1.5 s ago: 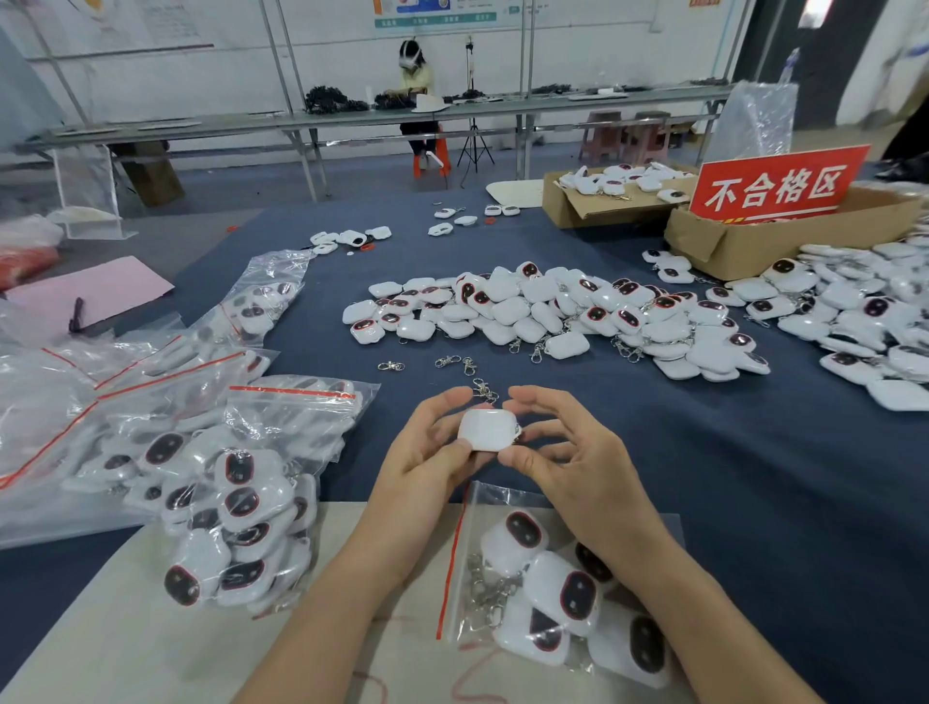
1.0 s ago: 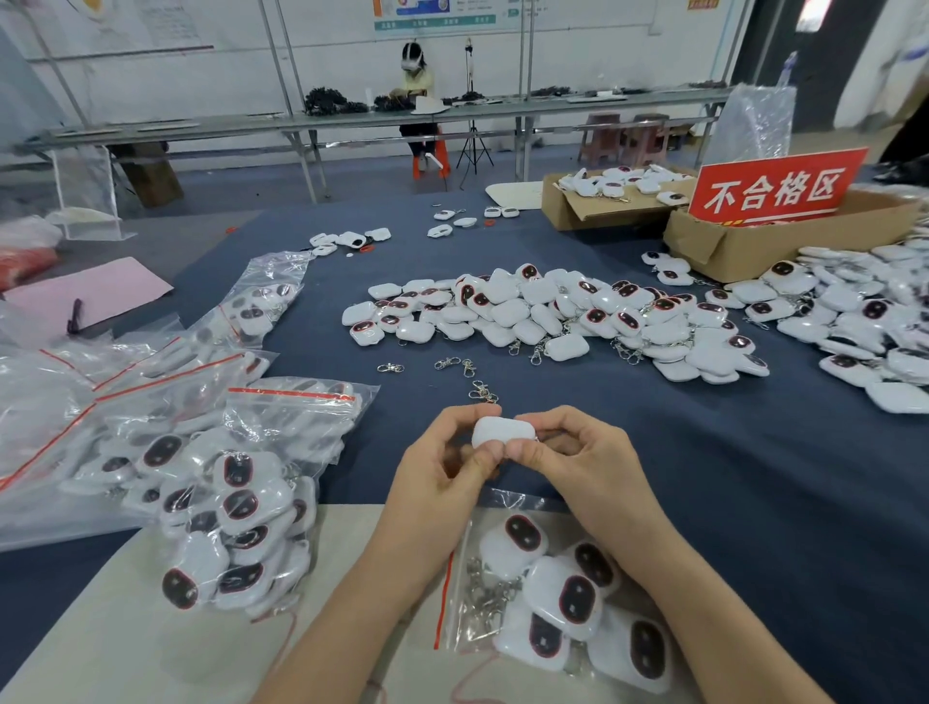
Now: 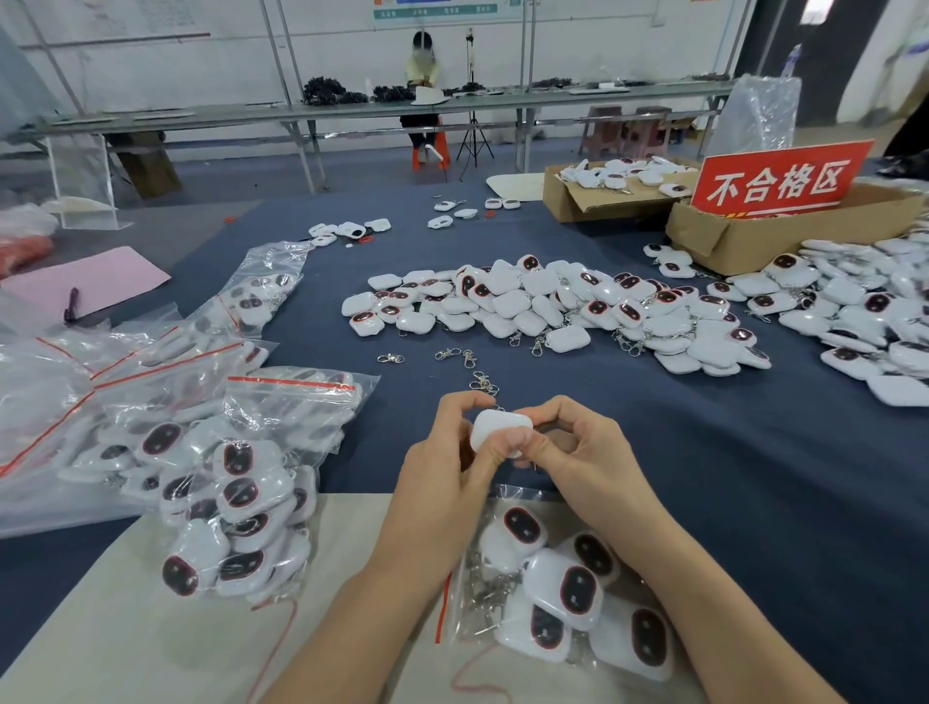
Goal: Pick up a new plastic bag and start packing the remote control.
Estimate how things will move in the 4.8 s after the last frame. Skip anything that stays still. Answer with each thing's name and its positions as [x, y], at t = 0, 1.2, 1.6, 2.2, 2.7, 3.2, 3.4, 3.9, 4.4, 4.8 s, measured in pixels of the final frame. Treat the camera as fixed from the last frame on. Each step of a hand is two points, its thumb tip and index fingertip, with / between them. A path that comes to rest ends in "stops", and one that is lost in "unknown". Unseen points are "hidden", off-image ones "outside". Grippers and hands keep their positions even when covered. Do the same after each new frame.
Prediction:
white keychain remote with red-rimmed black panel: [499, 430] [507, 424] [488, 416] [437, 401] [450, 449] [492, 485] [510, 500] [558, 541] stops
clear red-strip zip bag of remotes: [559, 581] [559, 581] [559, 581] [559, 581] [561, 591] [566, 581] [574, 584] [560, 576] [545, 559] [545, 559]
left hand: [517, 426]/[500, 402] [487, 443]/[503, 387] [468, 408]/[482, 384] [424, 391]/[434, 379] [438, 441]/[465, 444] [502, 474]/[502, 501] [468, 504]/[514, 522] [489, 449]/[486, 446] [425, 406]/[446, 411] [410, 393]/[402, 432]
right hand: [506, 429]/[511, 425] [525, 416]/[520, 390] [502, 439]/[499, 409] [513, 466]/[446, 479] [506, 475]/[488, 499] [511, 458]/[488, 475] [507, 464]/[487, 486] [556, 401]/[533, 407] [588, 412]/[555, 407] [552, 361]/[565, 318]

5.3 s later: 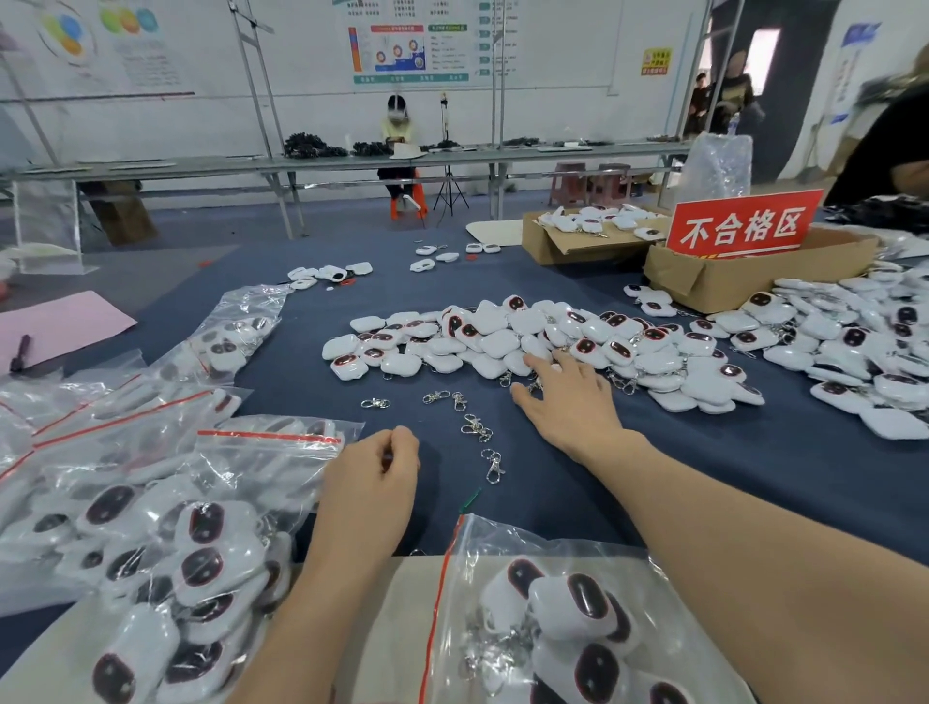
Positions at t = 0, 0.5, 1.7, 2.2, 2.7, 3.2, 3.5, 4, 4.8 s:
white keychain remote with red-rimmed black panel: [555, 386] [543, 393] [499, 437] [498, 454] [499, 458] [504, 454] [503, 451] [500, 453] [485, 433]
left hand: [401, 434]/[395, 475] [404, 431]/[399, 477] [485, 436]/[495, 421] [484, 446]/[498, 448] [484, 450]/[496, 454] [494, 457]/[503, 444] [503, 467]/[505, 440] [502, 470]/[501, 442] [476, 439]/[479, 433]
right hand: [516, 384]/[527, 355] [525, 385]/[522, 380] [504, 444]/[496, 430] [502, 449]/[493, 441] [501, 453]/[492, 444] [506, 446]/[489, 440] [506, 444]/[490, 438] [502, 448]/[488, 439] [502, 450]/[493, 429]

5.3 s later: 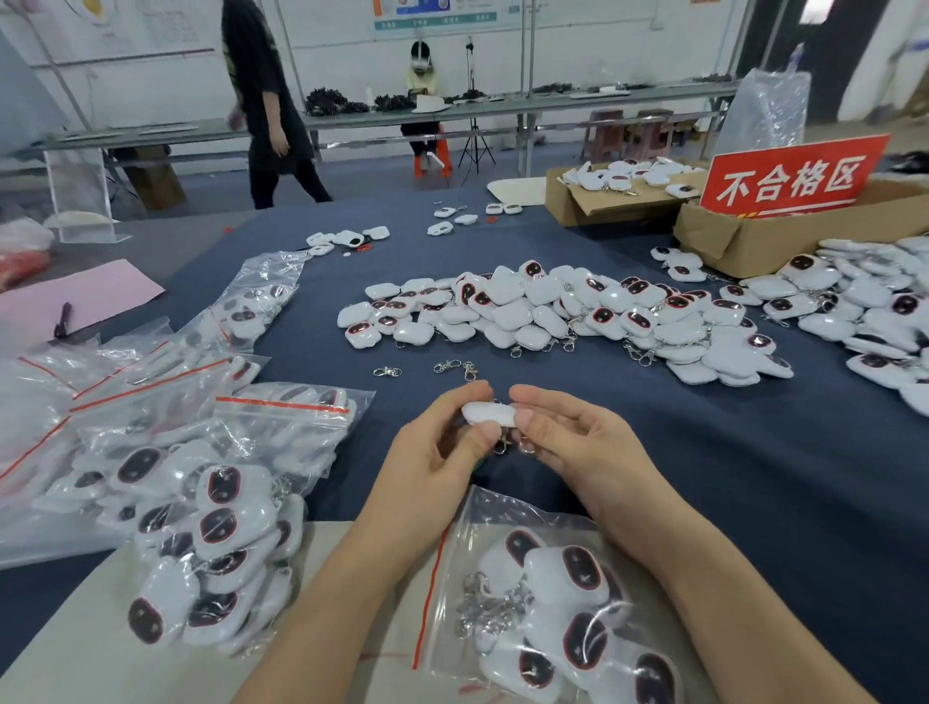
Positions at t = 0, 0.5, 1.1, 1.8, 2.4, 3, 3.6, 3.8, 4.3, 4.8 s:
left hand: [490, 422]/[493, 385] [498, 425]/[512, 398] [503, 429]/[515, 390] [472, 415]/[490, 395] [496, 430]/[487, 415] [477, 410]/[488, 413] [477, 413]/[496, 378] [477, 410]/[496, 373] [481, 413]/[485, 410] [490, 418]/[482, 375]
right hand: [516, 410]/[509, 384] [529, 407]/[510, 400] [517, 410]/[506, 393] [512, 429]/[511, 410] [514, 421]/[506, 412] [517, 412]/[505, 408] [491, 443]/[510, 436] [496, 420]/[503, 400] [495, 415]/[500, 409] [515, 423]/[500, 403]

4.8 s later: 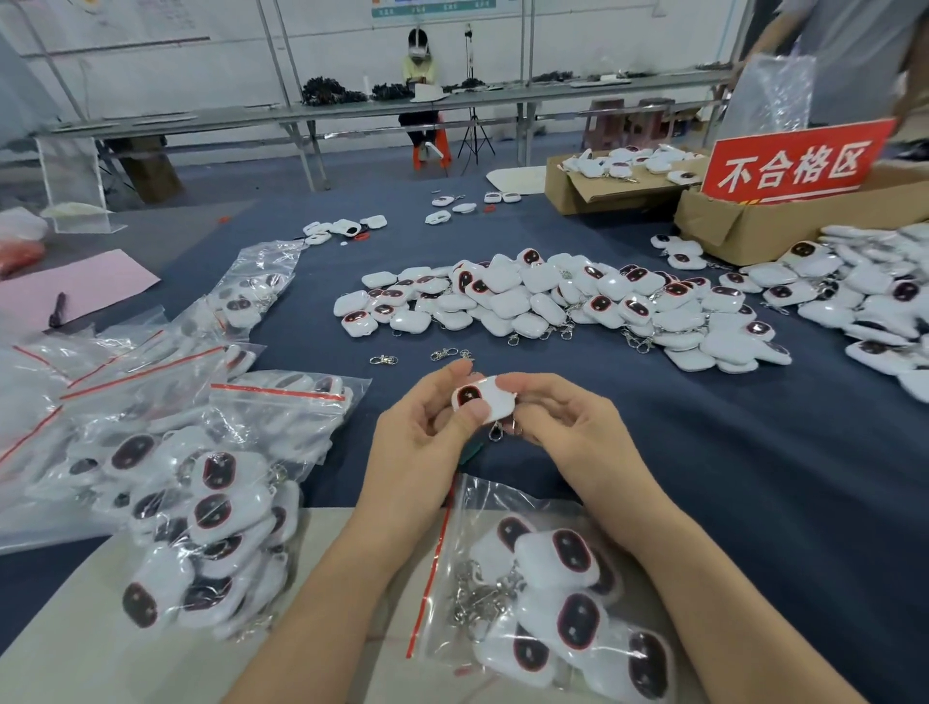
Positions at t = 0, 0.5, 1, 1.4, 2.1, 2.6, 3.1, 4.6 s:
white keychain remote with red-rimmed black panel: [483, 401] [496, 416] [492, 403] [489, 407] [490, 398] [423, 392] [397, 501] [484, 607]
clear red-strip zip bag of remotes: [540, 589] [540, 589] [540, 589] [540, 589] [540, 589] [540, 589] [560, 596] [566, 609]
left hand: [486, 404]/[477, 361] [474, 406]/[491, 380] [474, 386]/[497, 382] [475, 387]/[500, 386] [487, 401]/[494, 373] [410, 378]/[405, 349] [384, 502]/[391, 484] [421, 564]/[447, 603]
right hand: [512, 409]/[496, 389] [521, 412]/[504, 382] [517, 406]/[503, 381] [503, 409]/[493, 389] [507, 407]/[502, 391] [528, 375]/[500, 362] [461, 473]/[415, 494] [451, 489]/[436, 504]

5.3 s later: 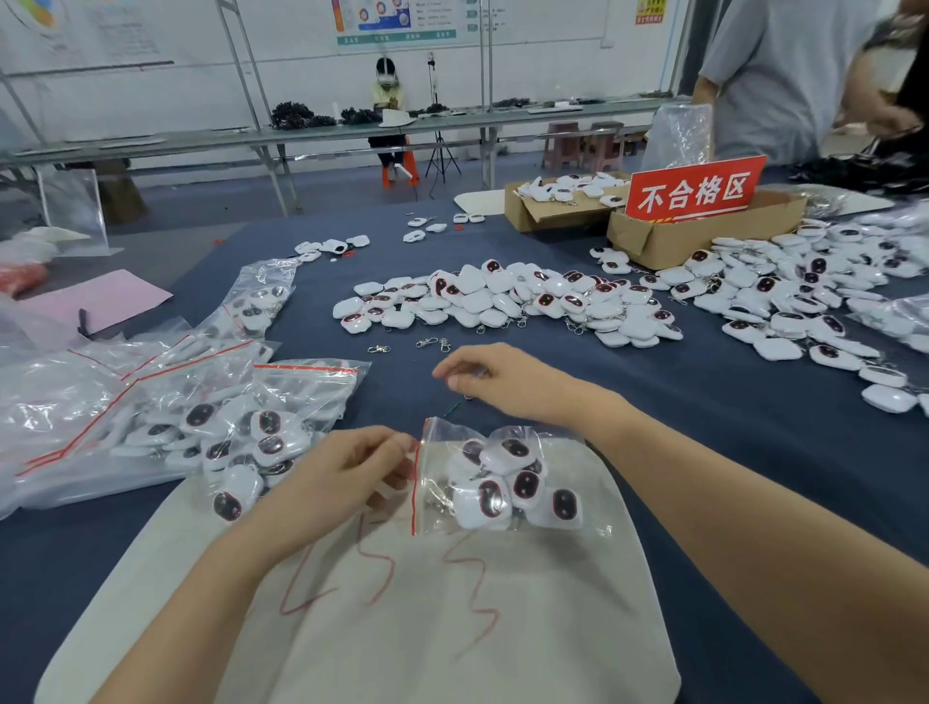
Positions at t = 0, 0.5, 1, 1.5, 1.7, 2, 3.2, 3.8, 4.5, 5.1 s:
white keychain remote with red-rimmed black panel: hidden hidden hidden [504, 305] [497, 306] [481, 353] [483, 362] stops
left hand: [404, 440]/[422, 460] [412, 345]/[422, 342] [416, 348]/[422, 337] [417, 347]/[424, 337] [422, 339]/[430, 334] [465, 346]/[476, 340] [478, 354]/[487, 355] [477, 357]/[487, 355] [480, 359]/[488, 353] [488, 374]/[487, 358]
right hand: [449, 379]/[434, 375] [546, 345]/[536, 325] [496, 329]/[501, 293] [496, 314]/[498, 308] [508, 295]/[499, 310] [494, 342]/[481, 344] [492, 351]/[482, 336] stops

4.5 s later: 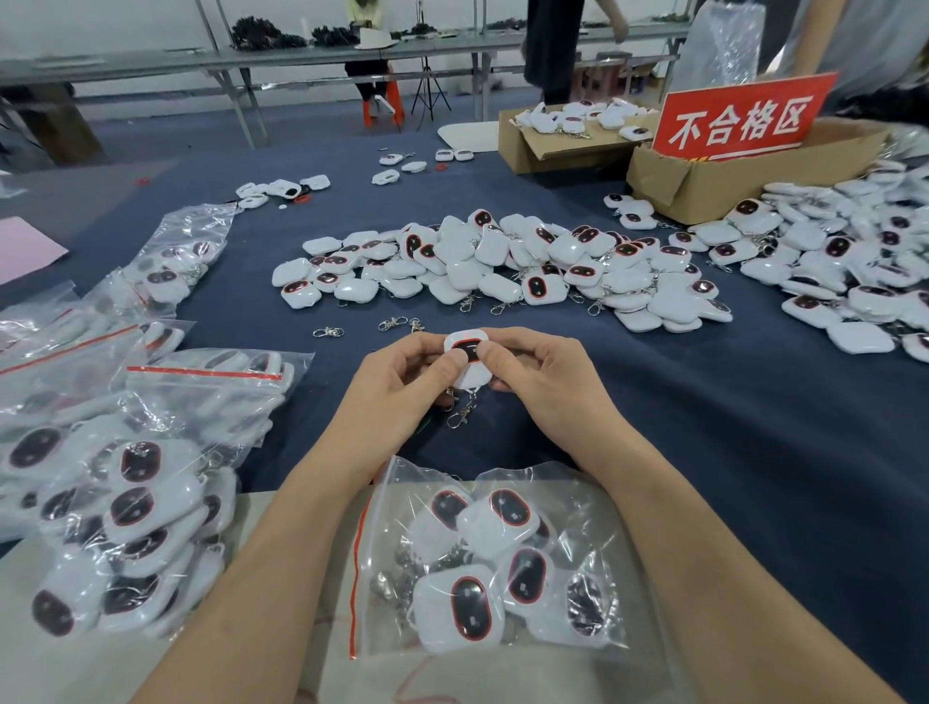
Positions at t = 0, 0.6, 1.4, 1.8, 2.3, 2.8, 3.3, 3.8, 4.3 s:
left hand: [462, 355]/[473, 346] [472, 376]/[471, 352] [466, 364]/[469, 345] [470, 348]/[475, 332] [457, 371]/[462, 341] [459, 371]/[463, 346] [473, 358]/[484, 344] [466, 365]/[477, 341] [458, 364]/[466, 340]
right hand: [479, 344]/[464, 334] [478, 348]/[465, 332] [482, 358]/[471, 340] [480, 356]/[469, 329] [478, 366]/[475, 341] [486, 362]/[476, 340] [481, 354]/[486, 349] [479, 357]/[481, 352] [471, 360]/[464, 344]

